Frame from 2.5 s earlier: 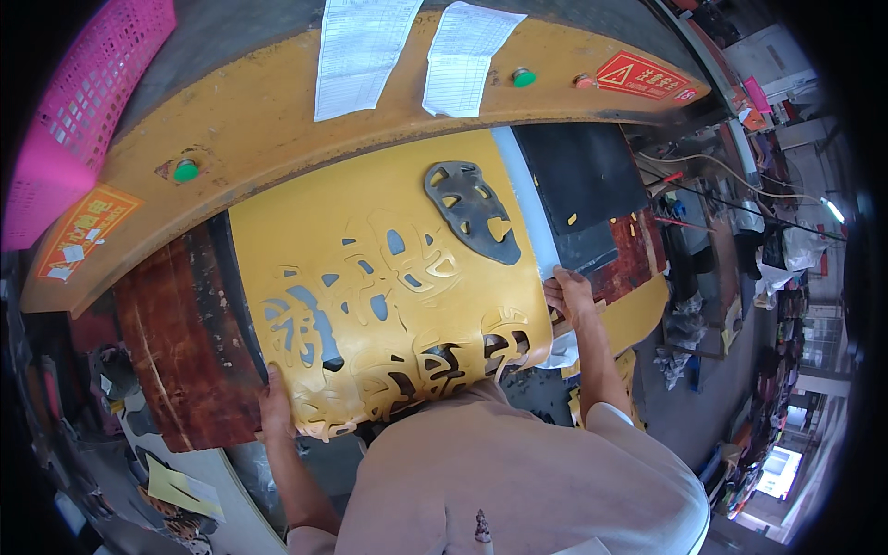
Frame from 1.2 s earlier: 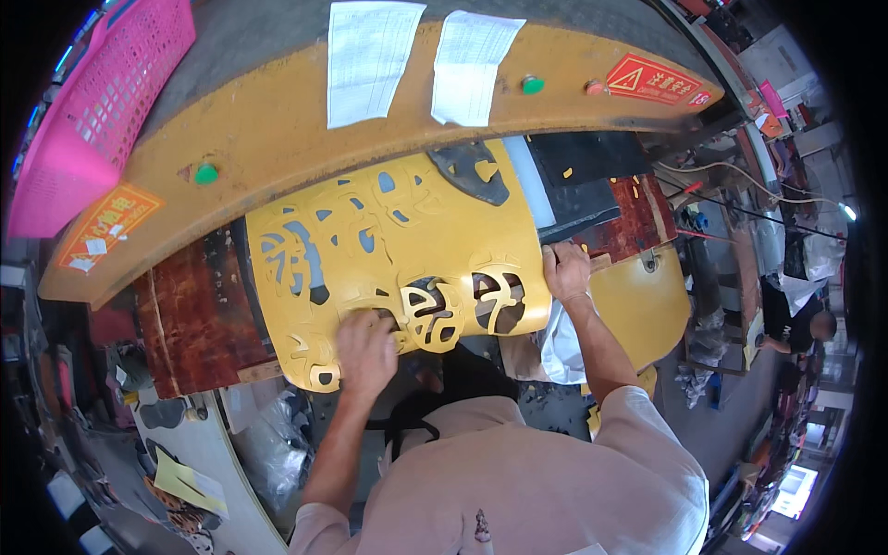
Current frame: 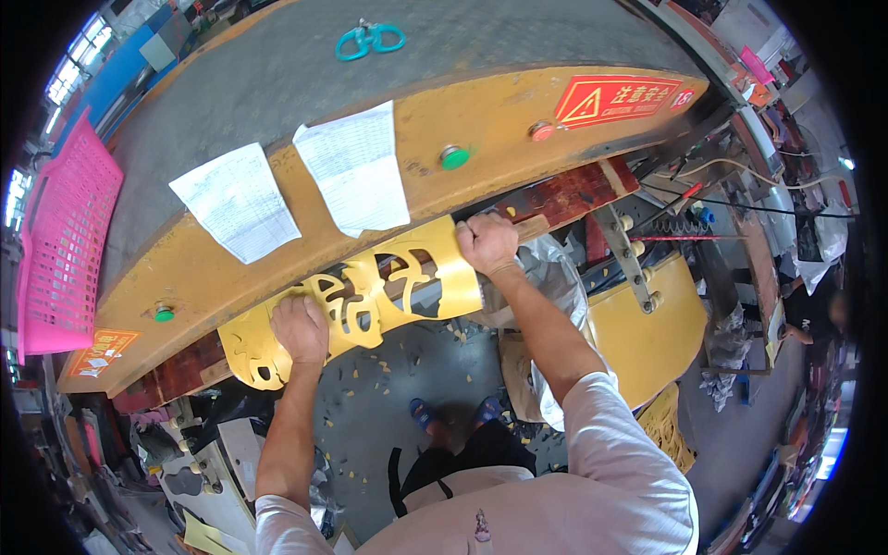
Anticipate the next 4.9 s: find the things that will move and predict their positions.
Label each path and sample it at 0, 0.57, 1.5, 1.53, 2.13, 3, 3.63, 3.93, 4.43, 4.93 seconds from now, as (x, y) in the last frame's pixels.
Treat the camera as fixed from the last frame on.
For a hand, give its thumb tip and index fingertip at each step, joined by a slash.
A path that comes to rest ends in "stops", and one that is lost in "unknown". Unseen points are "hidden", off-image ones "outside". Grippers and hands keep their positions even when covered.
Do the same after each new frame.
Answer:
large yellow leather sheet: (347, 294) (352, 248) (315, 224) (315, 226) (324, 271) stops
dark metal cutting die: (390, 176) (390, 176) (390, 176) (390, 176) (369, 189) (547, 216) (539, 224) stops
yellow openwork shoe upper: hidden hidden hidden hidden hidden (401, 241) (392, 254) (452, 210) (433, 211) (509, 213)
red-brown wooden sliding board with cutting mats: (173, 377) (172, 311) (154, 256) (156, 256) (153, 301) stops
left hand: (310, 301)/(307, 303) (294, 248)/(287, 254) (290, 239)/(285, 238) (292, 245)/(285, 239) (375, 248)/(371, 244) (376, 221)/(396, 238) (364, 235)/(354, 246) (362, 227)/(356, 235) (447, 259)/(437, 220) (442, 217)/(427, 212)
right hand: (462, 225)/(472, 234) (448, 166)/(452, 171) (448, 183)/(455, 189) (452, 187)/(459, 193) (371, 225)/(373, 198) (539, 234)/(552, 218) (365, 226)/(373, 222) (479, 174)/(475, 177) (471, 192)/(467, 199) (535, 214)/(523, 223)

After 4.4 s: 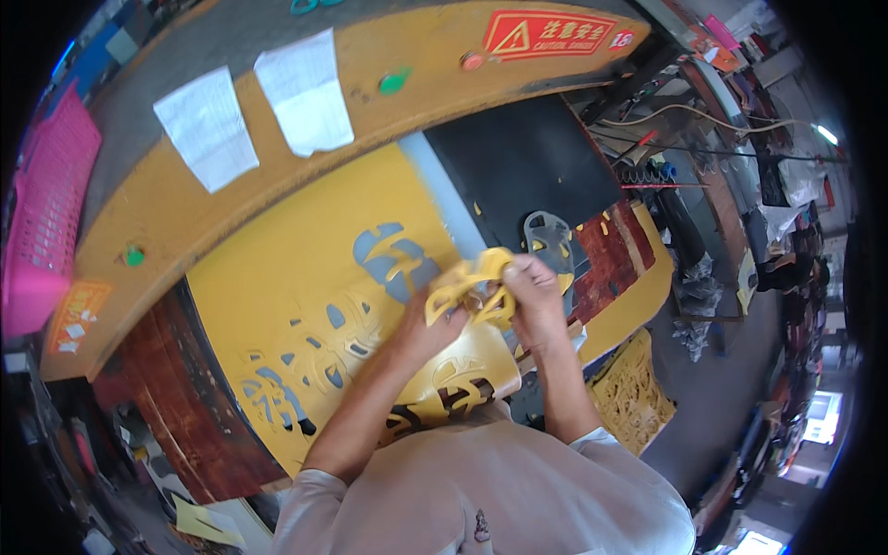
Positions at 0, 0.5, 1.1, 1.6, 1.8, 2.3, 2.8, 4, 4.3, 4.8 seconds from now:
large yellow leather sheet: (333, 298) (333, 298) (333, 298) (333, 298) (333, 298) (333, 298) (333, 298) (333, 298) (347, 309) (363, 300)
yellow openwork shoe upper: (475, 289) (541, 287) (520, 378) (510, 381) (497, 407) (439, 430) (399, 379) (190, 422) stops
left hand: (475, 306)/(459, 264) (478, 284)/(456, 270) (518, 328)/(501, 347) (515, 324)/(512, 345) (484, 367)/(464, 381) (409, 413)/(421, 451) (214, 400)/(233, 414) (215, 448)/(210, 444) (270, 419)/(276, 415) (293, 445)/(298, 445)
right hand: (508, 261)/(500, 262) (563, 274)/(550, 277) (530, 322)/(516, 329) (508, 337)/(499, 342) (495, 359)/(487, 362) (432, 395)/(433, 391) (423, 327)/(414, 334) (398, 345)/(395, 342) (501, 306)/(517, 298) (533, 321)/(541, 319)

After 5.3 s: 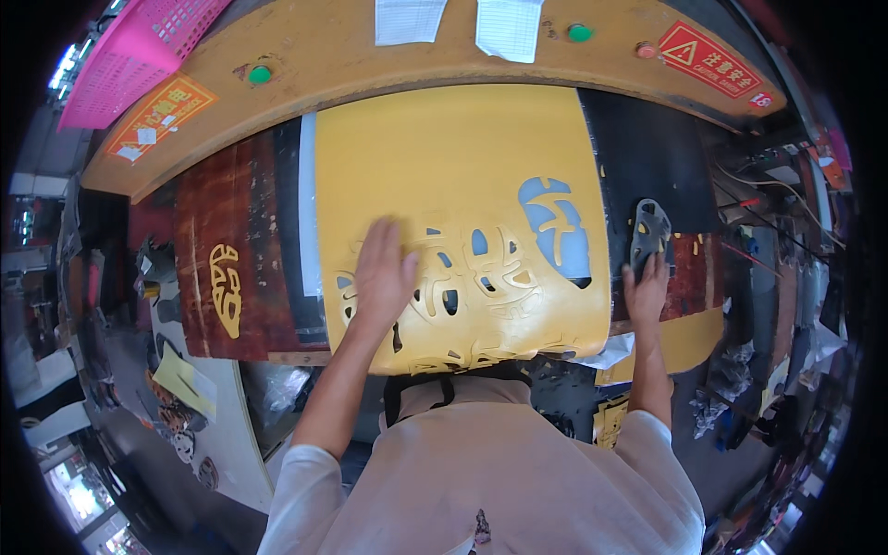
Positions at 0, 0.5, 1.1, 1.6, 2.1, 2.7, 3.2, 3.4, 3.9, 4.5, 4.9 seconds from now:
large yellow leather sheet: (458, 229) (458, 229) (458, 229) (458, 229) (447, 198) (441, 141) (440, 143) (440, 144) (427, 167) (432, 222) (432, 222)
dark metal cutting die: (648, 239) (647, 233) (477, 198) (355, 156) (354, 125) (354, 125) (354, 125) (354, 125) (354, 125) (374, 160) (390, 157)
red-brown wooden sliding board with cutting mats: (229, 257) (229, 257) (229, 257) (226, 254) (227, 229) (234, 199) (235, 190) (231, 185) (227, 212) (230, 254) (230, 254)
left hand: (411, 254)/(391, 227) (413, 294)/(411, 277) (316, 313)/(318, 308) (317, 331)/(318, 334) (313, 286)/(307, 300) (297, 169)/(289, 185) (296, 178)/(289, 192) (298, 175)/(291, 187) (295, 226)/(289, 242) (370, 250)/(362, 261) (396, 208)/(398, 214)
right hand: (628, 271)/(652, 253) (623, 251)/(649, 227) (459, 208)/(478, 168) (346, 189)/(353, 159) (462, 182)/(473, 171) (573, 70)/(596, 64) (501, 137)/(507, 146) (502, 154)/(513, 169) (473, 190)/(481, 184) (366, 169)/(375, 147) (383, 152)/(386, 137)

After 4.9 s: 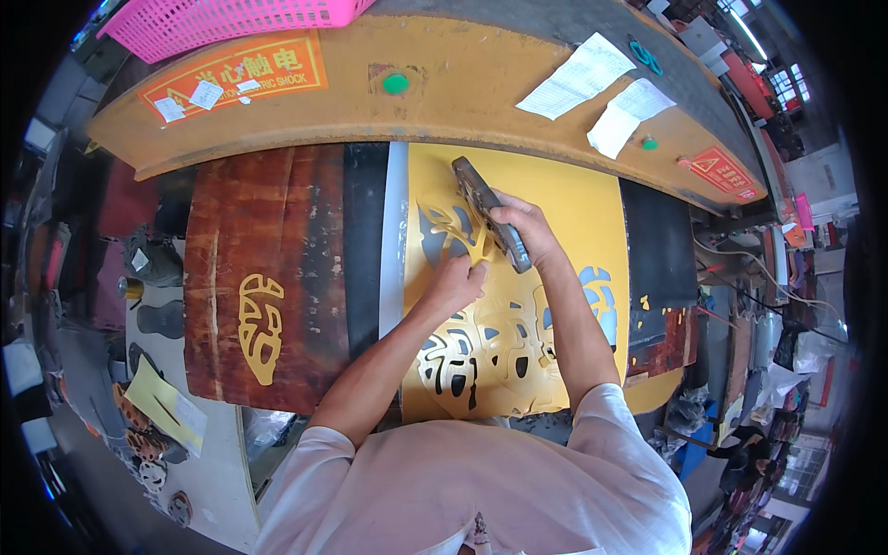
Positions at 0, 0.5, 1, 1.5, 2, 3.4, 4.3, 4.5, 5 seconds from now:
dark metal cutting die: (491, 214) (505, 214) (521, 229) stops
yellow openwork shoe upper: (463, 233) (440, 263) (459, 242) (458, 242) (503, 243) (432, 332) (420, 370) (436, 389) (453, 323)
left hand: (485, 262)/(475, 267) (424, 300)/(412, 317) (461, 277)/(449, 283) (415, 182)/(412, 196) (408, 182)/(410, 197) (427, 291)/(427, 285) (418, 306)/(419, 318) (397, 302)/(403, 306) (446, 344)/(422, 282)
right hand: (495, 210)/(484, 192) (499, 252)/(508, 218) (425, 210)/(436, 209) (429, 202)/(436, 201) (506, 214)/(501, 223) (443, 287)/(431, 290) (429, 308)/(421, 319) (434, 316)/(426, 322) (490, 277)/(476, 257)

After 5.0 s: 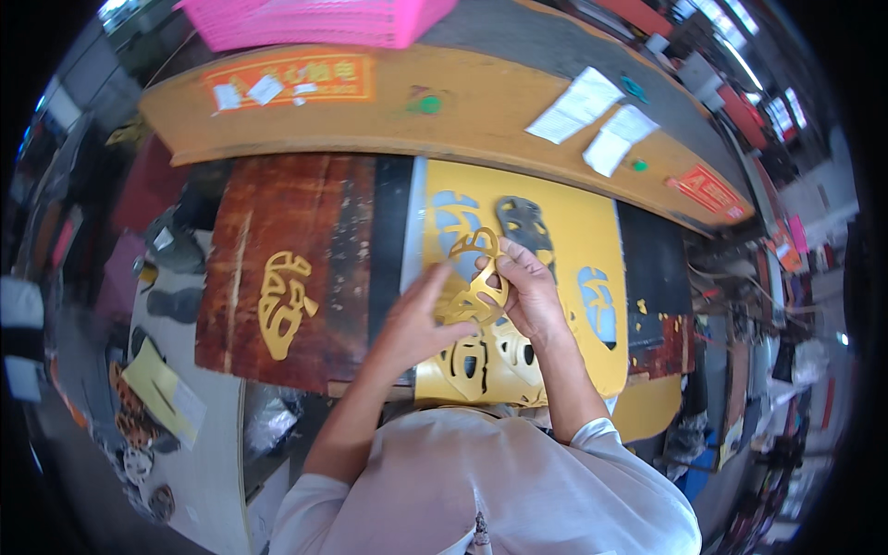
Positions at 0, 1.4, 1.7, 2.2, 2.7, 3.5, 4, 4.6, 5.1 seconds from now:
large yellow leather sheet: (524, 291) (524, 291) (524, 291) (524, 291) (524, 291) (523, 241) (525, 220) (520, 226) (522, 233)
dark metal cutting die: (524, 230) (524, 230) (524, 230) (517, 237) (504, 230) (504, 189) stops
yellow openwork shoe upper: (283, 302) (285, 293) (243, 294) (244, 311) stops
yellow openwork shoe upper: (475, 282) (283, 289) (246, 290) (244, 308) stops
red-brown wooden sliding board with cutting mats: (289, 266) (289, 266) (289, 266) (289, 266) (289, 266) (308, 222) (339, 189) (329, 193) (319, 196)
left hand: (462, 323)/(443, 265) (299, 326)/(256, 303) (251, 321)/(224, 311) (452, 318)/(451, 300) (453, 304)/(456, 290) (453, 214)/(455, 207) (446, 218)/(442, 222) (453, 218)/(446, 222) (495, 254)/(488, 258)
right hand: (503, 258)/(491, 243) (313, 315)/(313, 302) (343, 354)/(341, 350) (514, 265)/(531, 235) (496, 258)/(508, 239) (565, 244)/(562, 240) (590, 205)/(591, 205) (544, 248)/(549, 246) (544, 223)/(553, 208)

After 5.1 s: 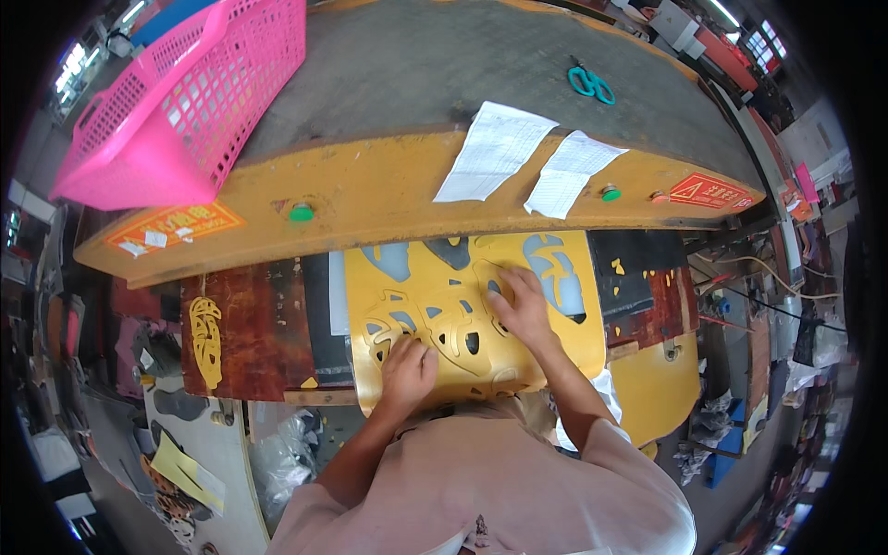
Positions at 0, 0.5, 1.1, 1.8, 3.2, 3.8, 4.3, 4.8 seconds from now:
large yellow leather sheet: (472, 305) (476, 342) stops
dark metal cutting die: (448, 251) (446, 285) (453, 309) (453, 309) (453, 309) (453, 309) (453, 309) (443, 301)
red-brown wooden sliding board with cutting mats: (247, 326) (255, 359) stops
left hand: (434, 351)/(427, 356) (463, 369)/(459, 370) (452, 373)/(446, 381) (430, 384)/(414, 389) (381, 399)/(370, 402) (381, 404)/(371, 403) (451, 392)/(444, 395) (470, 384)/(461, 393)
right hand: (491, 296)/(502, 272) (440, 331)/(445, 287) (581, 382)/(580, 379) (729, 261)/(724, 261) (756, 225)/(752, 228) (742, 243)/(741, 246) (618, 306)/(617, 295) (434, 340)/(442, 297)

